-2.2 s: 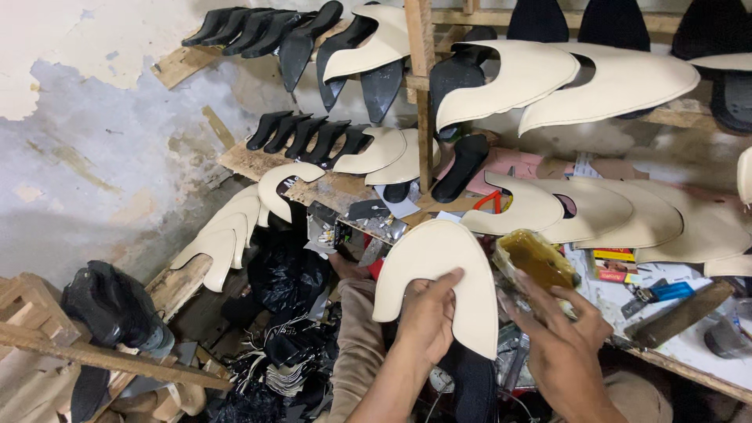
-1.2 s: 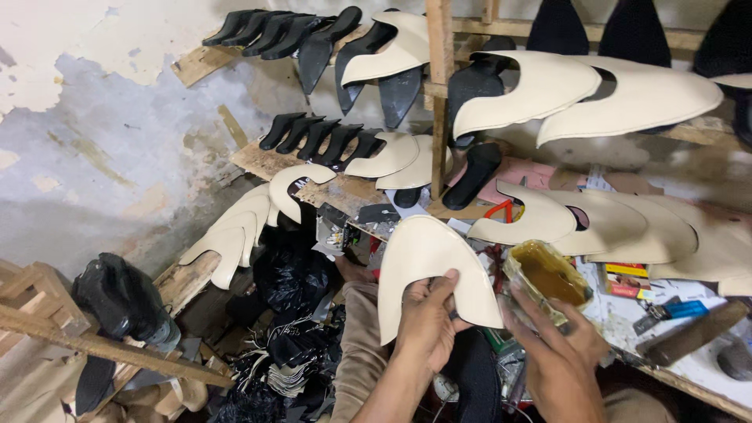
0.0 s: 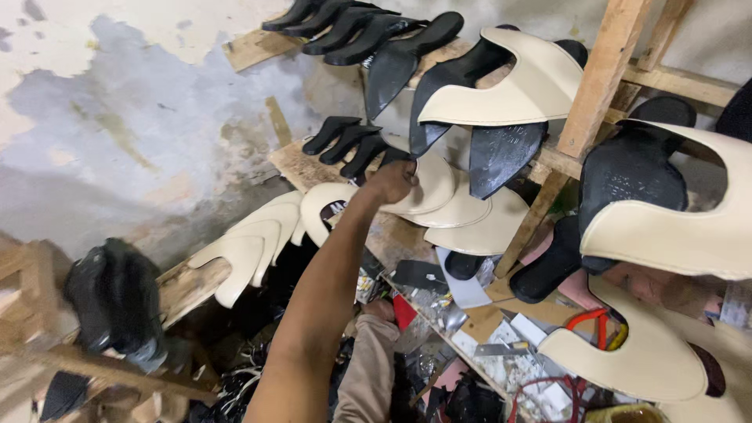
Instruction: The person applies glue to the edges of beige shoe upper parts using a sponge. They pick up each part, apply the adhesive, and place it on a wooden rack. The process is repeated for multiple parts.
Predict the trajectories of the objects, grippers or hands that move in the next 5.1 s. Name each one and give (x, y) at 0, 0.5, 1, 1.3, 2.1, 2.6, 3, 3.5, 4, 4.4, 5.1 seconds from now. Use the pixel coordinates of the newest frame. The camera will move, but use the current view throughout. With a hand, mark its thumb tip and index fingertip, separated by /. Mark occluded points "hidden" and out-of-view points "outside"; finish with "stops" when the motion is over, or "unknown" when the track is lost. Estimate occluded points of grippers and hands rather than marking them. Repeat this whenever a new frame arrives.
beige shoe upper: (418, 172) (430, 190) stops
left hand: (413, 180)/(409, 179) (417, 195)/(418, 184) outside outside outside outside outside outside outside outside outside

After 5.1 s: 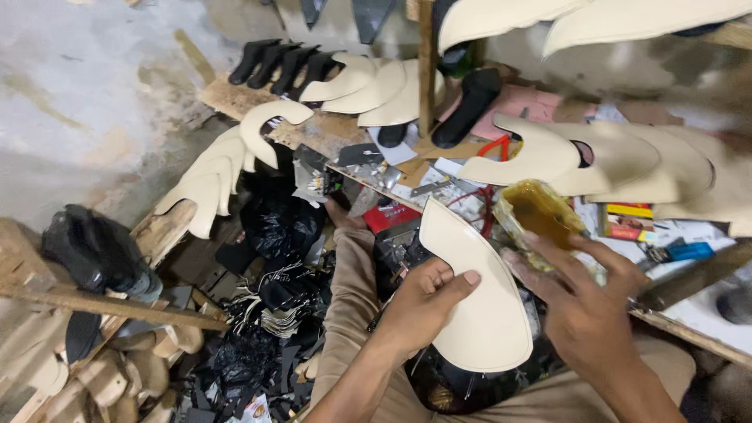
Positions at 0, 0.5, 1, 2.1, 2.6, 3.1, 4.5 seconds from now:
beige shoe upper: (489, 313) (477, 275) (469, 275) (467, 267) (459, 246) (452, 231) (415, 213)
left hand: (474, 271)/(480, 273) (470, 282)/(470, 284) (463, 281)/(463, 278) (455, 275)/(463, 263) (445, 253)/(456, 237) (466, 268)/(473, 257) (441, 242)/(447, 232)
right hand: (550, 291)/(509, 265) (531, 294)/(516, 250) (551, 298)/(504, 268) (557, 286)/(504, 260) (531, 295)/(509, 259) (545, 293)/(509, 244) (533, 295)/(488, 260)

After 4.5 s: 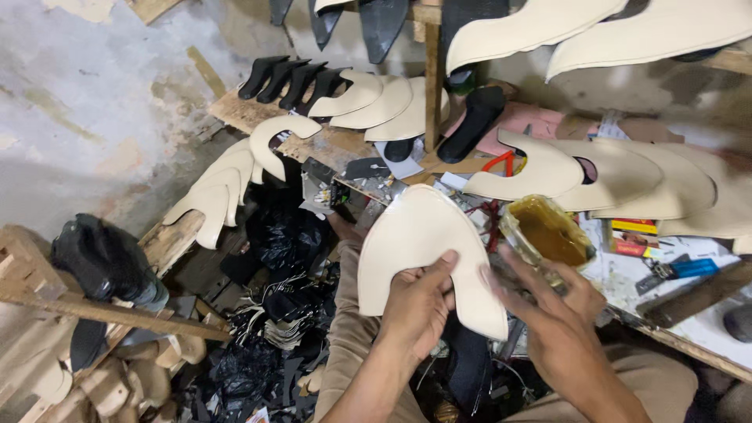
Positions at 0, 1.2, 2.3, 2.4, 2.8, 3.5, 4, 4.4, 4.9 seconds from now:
beige shoe upper: (423, 229) (365, 225) (341, 100) (342, 93) (339, 83) stops
beige shoe upper: hidden hidden hidden hidden (439, 304) (451, 286) (467, 313) (481, 334) (471, 325)
left hand: (448, 258)/(455, 248) (398, 233)/(400, 230) (315, 96)/(319, 88) (311, 88)/(313, 72) (415, 272)/(420, 252) (437, 317)/(440, 305) (440, 270)/(447, 266) (484, 273)/(489, 250) (469, 264)/(475, 239)
right hand: (541, 312)/(495, 276) (497, 321)/(464, 283) unknown

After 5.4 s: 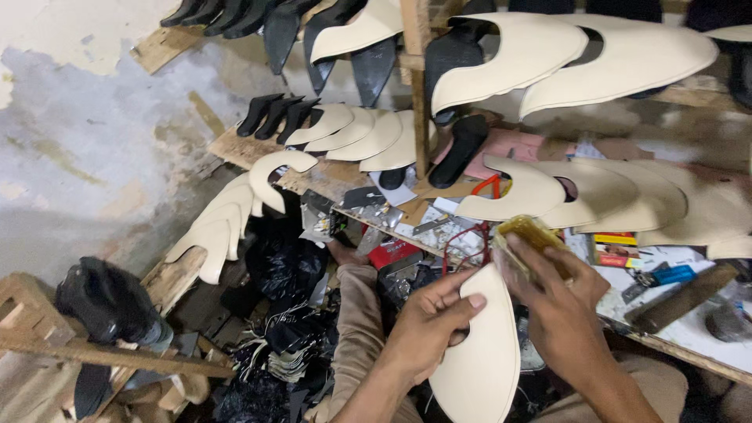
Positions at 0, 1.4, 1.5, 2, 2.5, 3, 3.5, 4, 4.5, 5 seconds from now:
beige shoe upper: (482, 362) (490, 338) (490, 338) (456, 289) (463, 295) (457, 275) (458, 274) (444, 263) (470, 280) (457, 262)
left hand: (477, 298)/(481, 270) (482, 312)/(485, 298) (477, 309)/(479, 297) (435, 272)/(436, 264) (458, 300)/(459, 285) (453, 289)/(456, 272) (453, 288)/(459, 274) (449, 283)/(449, 277) (470, 304)/(475, 281) (465, 290)/(473, 274)
right hand: (547, 307)/(504, 264) (538, 306)/(501, 280) (541, 308)/(495, 282) (522, 314)/(508, 285) (545, 313)/(503, 283) (526, 291)/(530, 271) (547, 308)/(504, 274) (537, 281)/(553, 264) (540, 303)/(503, 267) (551, 301)/(507, 266)

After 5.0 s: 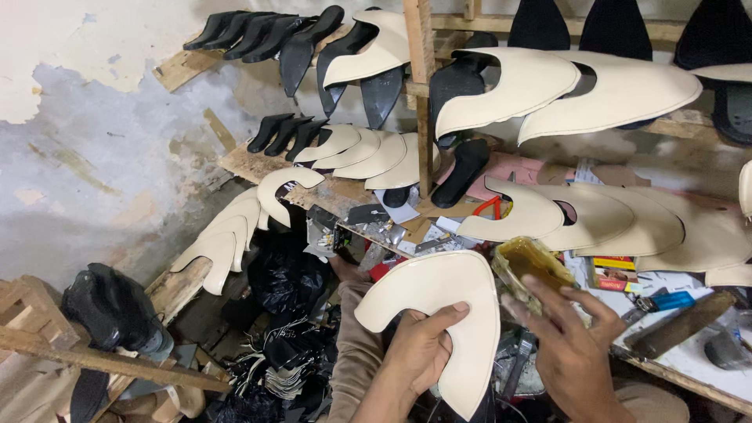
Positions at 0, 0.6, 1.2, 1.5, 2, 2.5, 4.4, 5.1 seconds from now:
beige shoe upper: (458, 282) (451, 260) (445, 260) (443, 261) (423, 259) (418, 256) (313, 138) (312, 135)
left hand: (466, 311)/(474, 295) (478, 296)/(482, 286) (470, 296)/(477, 288) (469, 293)/(475, 283) (463, 297)/(462, 288) (460, 293)/(463, 283) (300, 146)/(298, 121) (430, 372)/(437, 345)
right hand: (551, 325)/(507, 289) (509, 318)/(520, 269) (534, 329)/(500, 286) (537, 335)/(492, 291) (527, 315)/(537, 299) (535, 340)/(492, 296) unknown

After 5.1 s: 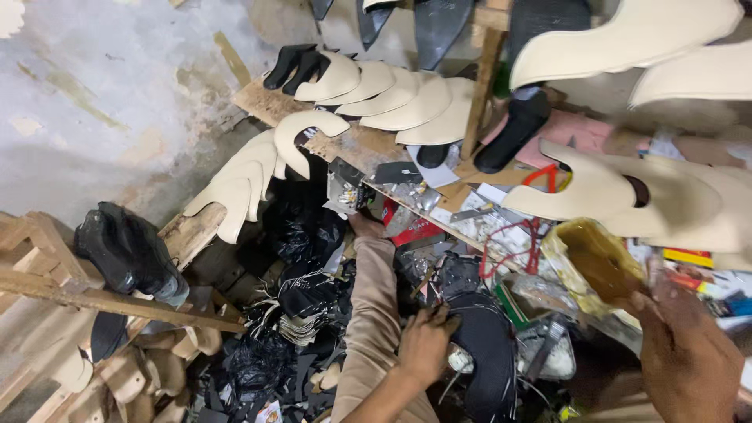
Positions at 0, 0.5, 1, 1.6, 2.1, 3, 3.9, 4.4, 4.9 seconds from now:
beige shoe upper: (485, 341) (468, 302) (492, 356) (517, 377) (506, 354) (508, 373) (514, 350) (494, 320) (476, 280)
left hand: (447, 346)/(456, 319) (447, 337)/(452, 329) (481, 305)/(483, 296) (528, 315)/(535, 288) (495, 287)/(498, 261) (506, 317)/(504, 295) (511, 327)/(508, 327) (483, 300)/(484, 298) (469, 291)/(467, 278)
right hand: (635, 299)/(650, 277) (619, 296)/(632, 247) (608, 289)/(617, 254) (591, 333)/(551, 289) (582, 345)/(548, 308) (585, 363)/(535, 319) (582, 334)/(545, 300) (589, 346)/(539, 318) (584, 307)/(601, 288)

